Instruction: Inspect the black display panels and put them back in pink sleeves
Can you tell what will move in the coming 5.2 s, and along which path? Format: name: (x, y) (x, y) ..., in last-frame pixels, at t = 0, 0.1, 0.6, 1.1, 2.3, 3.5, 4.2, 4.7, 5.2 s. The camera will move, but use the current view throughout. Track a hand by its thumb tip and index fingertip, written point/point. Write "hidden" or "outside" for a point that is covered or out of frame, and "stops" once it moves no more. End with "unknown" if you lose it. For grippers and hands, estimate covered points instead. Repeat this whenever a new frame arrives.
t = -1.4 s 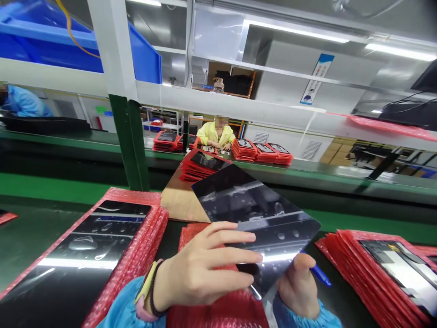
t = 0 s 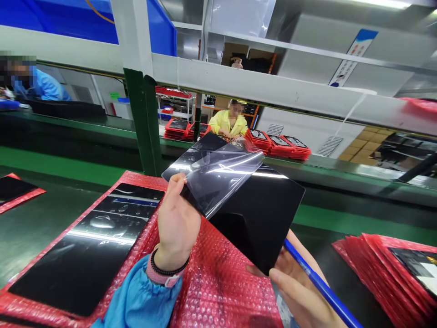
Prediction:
black display panel: (236, 200) (235, 201) (235, 198) (235, 198) (236, 224) (247, 244) (247, 241) (263, 251) (302, 269)
blue pen: (321, 284) (320, 284) (319, 293) (311, 298) outside (331, 310) (321, 284) (371, 295) outside
left hand: (182, 178)/(184, 177) (181, 179)/(183, 176) (180, 177)/(182, 175) (180, 178)/(182, 174) (182, 181)/(179, 190) (196, 193)/(203, 213) (203, 207)/(211, 220) (222, 234)/(240, 248) (251, 256)/(253, 241)
right hand: (273, 265)/(273, 214) (269, 262)/(271, 214) (270, 279)/(273, 218) (261, 284)/(270, 221) (316, 285)/(299, 248) (276, 283)/(273, 227) (280, 263)/(276, 237) unknown

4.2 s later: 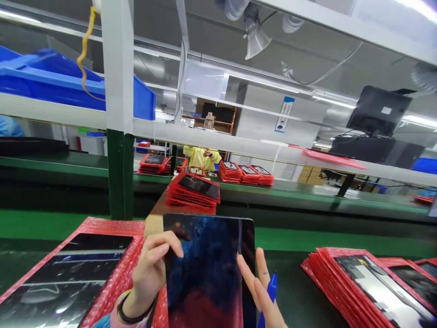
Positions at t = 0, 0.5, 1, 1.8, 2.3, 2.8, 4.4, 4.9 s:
black display panel: (209, 272) (219, 277) (250, 286) (254, 285) (220, 289) (233, 290) (237, 295) (225, 314)
blue pen: (268, 299) (296, 296) (328, 292) (305, 272) (302, 274) (299, 277) (297, 268) (285, 272)
left hand: (169, 244)/(177, 256) (187, 268)/(201, 278) (210, 284)/(212, 269) (218, 313)/(223, 267) (201, 272)/(216, 234) (197, 242)/(211, 225) (211, 263)/(228, 241) (186, 247)/(211, 246)

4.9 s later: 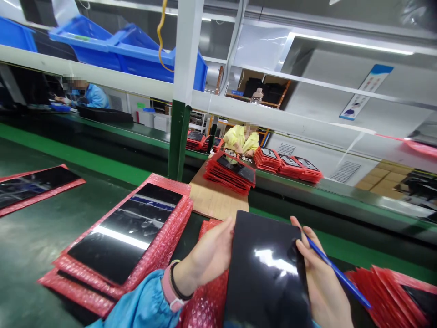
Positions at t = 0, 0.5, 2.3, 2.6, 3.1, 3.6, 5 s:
black display panel: (268, 278) (231, 293) hidden (120, 231) stops
black display panel: hidden hidden (235, 288) (235, 288) (235, 288) (234, 293) (267, 233)
pink bubble-wrap sleeve: (208, 292) (226, 303) hidden (120, 239) (123, 234) stops
blue pen: (337, 272) (273, 252) (278, 242) (291, 253) (298, 318) (291, 327) outside
left hand: (235, 214)/(257, 221) (197, 272)/(199, 262) unknown
right hand: (298, 235)/(302, 229) (255, 240)/(257, 236) (268, 230)/(266, 226) (281, 238)/(278, 235) (272, 286)/(267, 296) (257, 304)/outside (340, 258)/(319, 241)

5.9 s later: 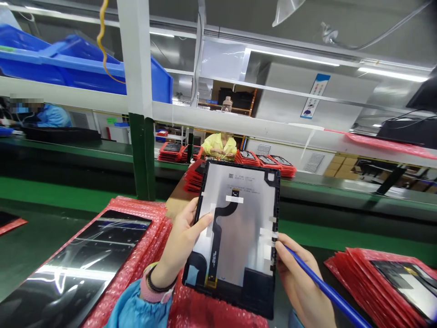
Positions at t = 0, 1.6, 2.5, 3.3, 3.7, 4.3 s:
black display panel: (234, 235) (276, 237) (220, 210) (216, 233) (213, 232) (225, 258)
blue pen: (324, 286) (334, 314) (267, 294) (317, 310) (325, 319) (315, 310)
left hand: (215, 212)/(214, 198) (217, 217)/(216, 223) (171, 200)/(171, 200) unknown
right hand: (274, 243)/(267, 235) (316, 288)/(282, 254) (234, 273)/(239, 227) (263, 270)/(260, 252) (273, 275)/(263, 258) (261, 267)/(258, 246)

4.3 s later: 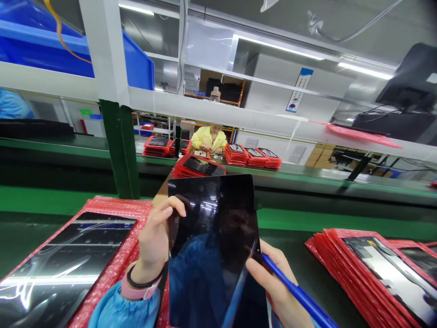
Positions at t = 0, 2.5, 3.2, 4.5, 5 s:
black display panel: (215, 251) (251, 253) (238, 261) (235, 278) (235, 280)
blue pen: (298, 292) (305, 242) (299, 249) hidden hidden
left hand: (172, 207)/(182, 217) (225, 269)/(215, 219) (207, 228)/(212, 199) (210, 217)/(206, 192) (210, 217)/(206, 193)
right hand: (249, 257)/(247, 237) (283, 239)/(297, 234) (268, 225)/(277, 217) unknown

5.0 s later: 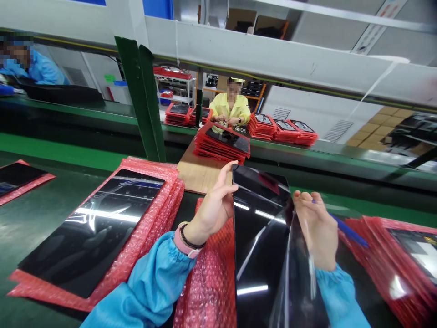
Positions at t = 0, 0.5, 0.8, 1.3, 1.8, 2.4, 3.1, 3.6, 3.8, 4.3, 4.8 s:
black display panel: (270, 251) (256, 266) (234, 269) (235, 270) (164, 252) (106, 213) (99, 223) stops
black display panel: hidden hidden hidden hidden (238, 273) (238, 273) (238, 273) (238, 273) (238, 273) (242, 271) (270, 254)
pink bubble-wrap sleeve: (212, 278) (212, 278) (212, 278) (231, 310) (158, 278) (108, 221) (103, 229) stops
blue pen: hidden (302, 220) (269, 227) (260, 228) (273, 214) (273, 211) (296, 278) (288, 283) (290, 279) (292, 273) (373, 299)
left hand: (240, 186)/(235, 161) (218, 184)/(228, 180) (196, 240)/(195, 224) (217, 243)/(208, 241) (161, 216)/(166, 191) (100, 188)/(105, 174) (201, 276)/(204, 249) (204, 262)/(204, 239) (204, 251)/(202, 234) (231, 249)/(229, 238) (247, 219)/(244, 198)

